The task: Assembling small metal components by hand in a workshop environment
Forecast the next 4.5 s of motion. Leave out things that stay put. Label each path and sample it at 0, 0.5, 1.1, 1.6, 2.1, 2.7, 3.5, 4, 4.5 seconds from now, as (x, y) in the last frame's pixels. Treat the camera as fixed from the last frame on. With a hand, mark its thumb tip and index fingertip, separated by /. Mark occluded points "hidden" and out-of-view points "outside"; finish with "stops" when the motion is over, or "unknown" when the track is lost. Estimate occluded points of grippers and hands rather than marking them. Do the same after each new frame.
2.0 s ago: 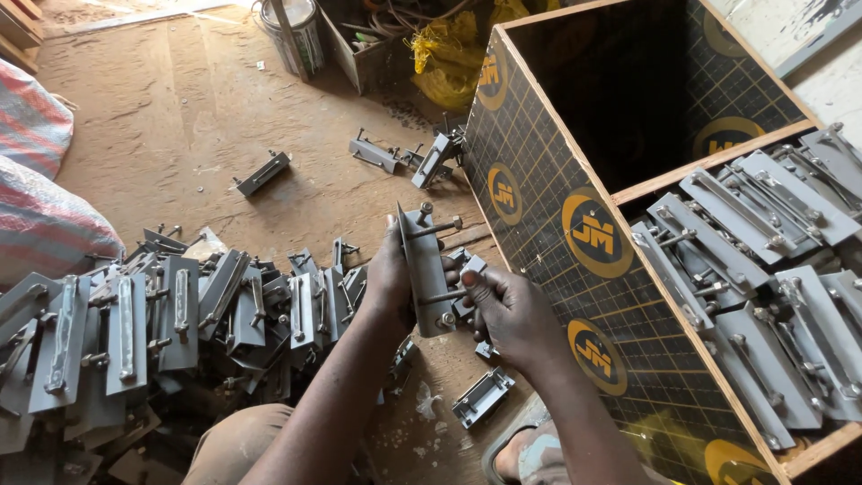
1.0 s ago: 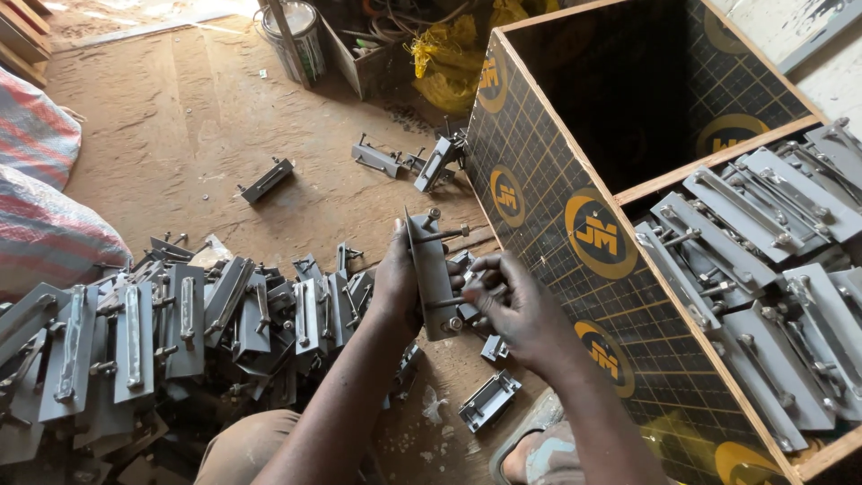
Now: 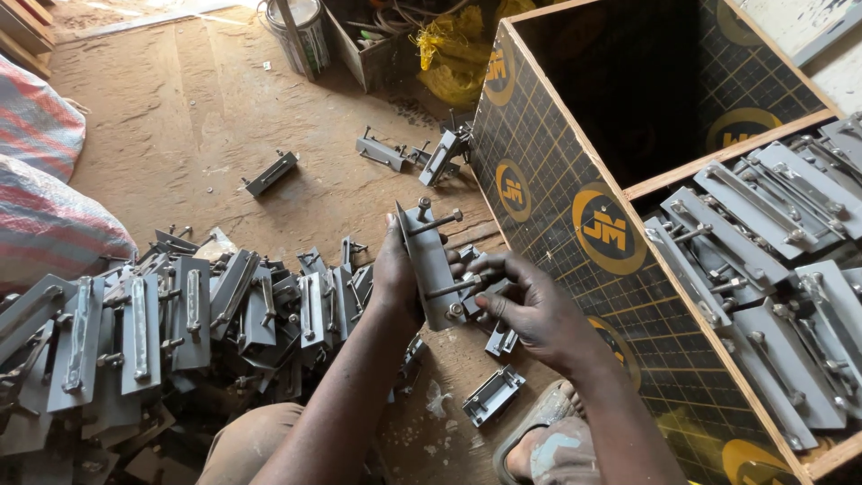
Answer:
left hand: (392, 219)/(439, 235) (391, 224)/(437, 237) (396, 215)/(449, 239) (381, 218)/(422, 236) (379, 222)/(425, 239) (374, 226)/(419, 243) (381, 221)/(428, 241) (384, 224)/(431, 245) (387, 224)/(435, 247)
right hand: (474, 294)/(472, 272) (486, 269)/(486, 281) (471, 275)/(474, 284) (479, 270)/(479, 273) (447, 295)/(468, 306) (456, 303)/(458, 292) (446, 305)/(449, 277) (455, 305)/(449, 301) (449, 311)/(455, 307)

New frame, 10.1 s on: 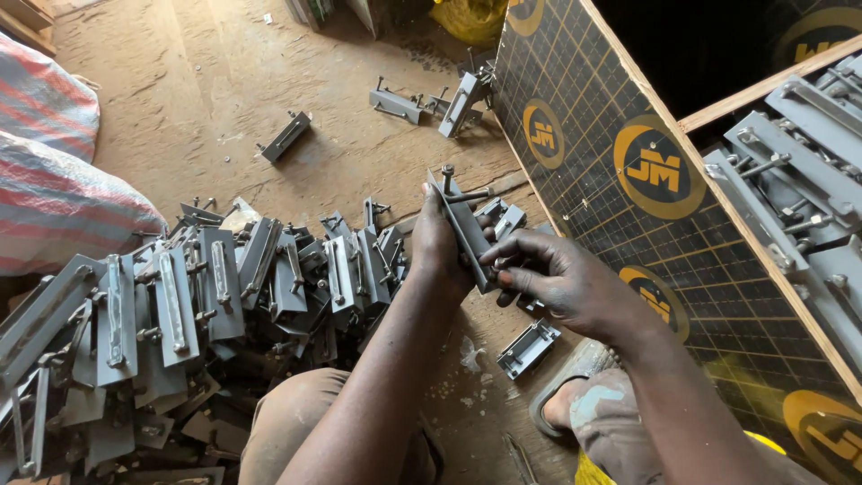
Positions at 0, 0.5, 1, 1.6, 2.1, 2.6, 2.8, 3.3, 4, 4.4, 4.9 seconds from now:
right hand: (495, 267)/(482, 265) (497, 274)/(485, 275) (495, 279)/(494, 270) (500, 278)/(488, 269) (492, 283)/(491, 270) (492, 283)/(492, 273) (488, 284)/(487, 267) (493, 287)/(485, 265) (498, 282)/(480, 255) stops

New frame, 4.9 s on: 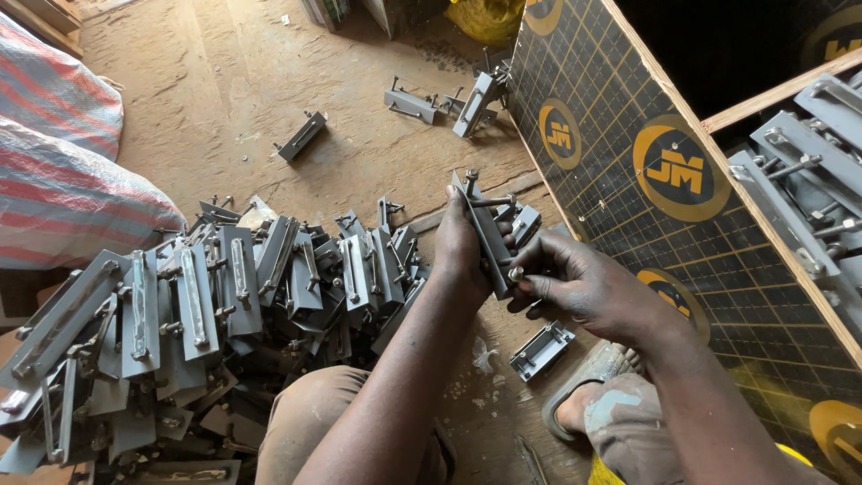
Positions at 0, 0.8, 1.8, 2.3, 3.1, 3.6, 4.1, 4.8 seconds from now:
grey metal angle bracket with bolts: (486, 236) (496, 235) (527, 244) stops
left hand: (446, 189)/(494, 213) (448, 188)/(506, 209) (506, 178)/(554, 223) stops
right hand: (516, 283)/(509, 274) (545, 241)/(533, 229) (567, 213)/(577, 204) (595, 190)/(581, 224) (573, 215)/(588, 194) (583, 196)/(578, 231) (574, 213)/(582, 210) (564, 219)/(583, 198)

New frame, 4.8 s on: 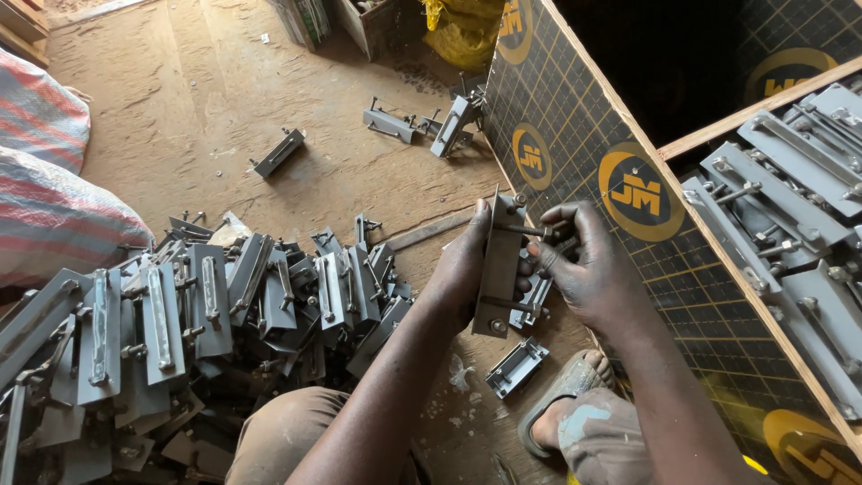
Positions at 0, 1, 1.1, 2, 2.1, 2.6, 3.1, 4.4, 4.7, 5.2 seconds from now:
grey metal angle bracket with bolts: (501, 264) (502, 268) (502, 270) (507, 274) (514, 275) (513, 277) (515, 282) (520, 290) stops
left hand: (481, 198)/(530, 244) (485, 201)/(529, 249) (492, 197)/(537, 247) (492, 203)/(526, 253) (512, 214)/(534, 261) (541, 206)/(538, 250) (521, 219)/(544, 262) (545, 219)/(556, 256) (545, 222)/(556, 259) (543, 226)/(557, 261)
right hand: (534, 239)/(552, 220) (538, 228)/(545, 243) (550, 216)/(543, 261) (543, 224)/(557, 214) (546, 239)/(551, 207) (538, 236)/(551, 223) (536, 241)/(566, 213) (540, 237)/(570, 230) (545, 241)/(558, 226) (544, 244)/(562, 231)

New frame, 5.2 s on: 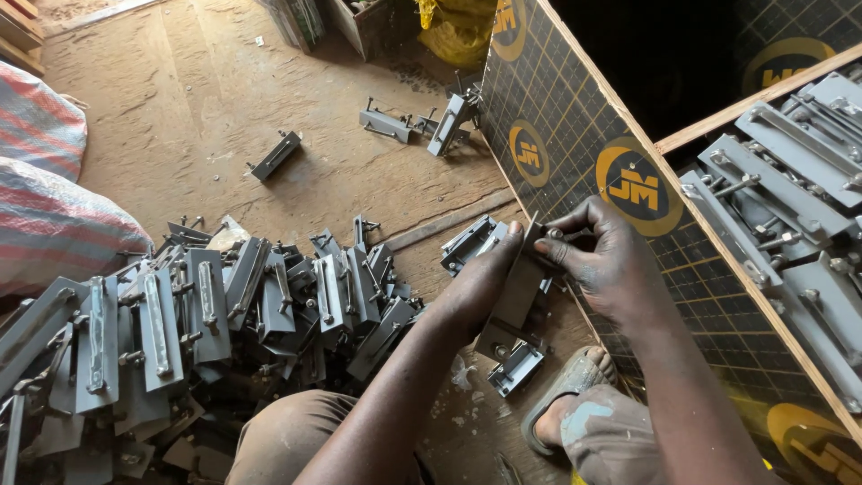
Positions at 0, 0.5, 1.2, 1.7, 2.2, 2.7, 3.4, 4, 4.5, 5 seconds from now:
grey metal angle bracket with bolts: (515, 288) (511, 287) (512, 290) (509, 290) (470, 251) (451, 243) (438, 248) (101, 276) outside outside
left hand: (536, 226)/(552, 260) (531, 227)/(550, 262) (533, 232)/(552, 264) (528, 234)/(550, 265) (432, 195)/(495, 223) (409, 195)/(465, 215) (405, 191)/(447, 214) (157, 300)/(96, 253) (118, 316)/outside (117, 312)/outside
right hand: (539, 243)/(556, 230) (537, 248)/(559, 215) (543, 246)/(563, 223) (540, 246)/(551, 229) (531, 257)/(526, 245) (491, 276)/(478, 251) (461, 266)/(475, 253) (417, 320)/(424, 300) (420, 324)/(427, 308) (417, 308)/(431, 294)

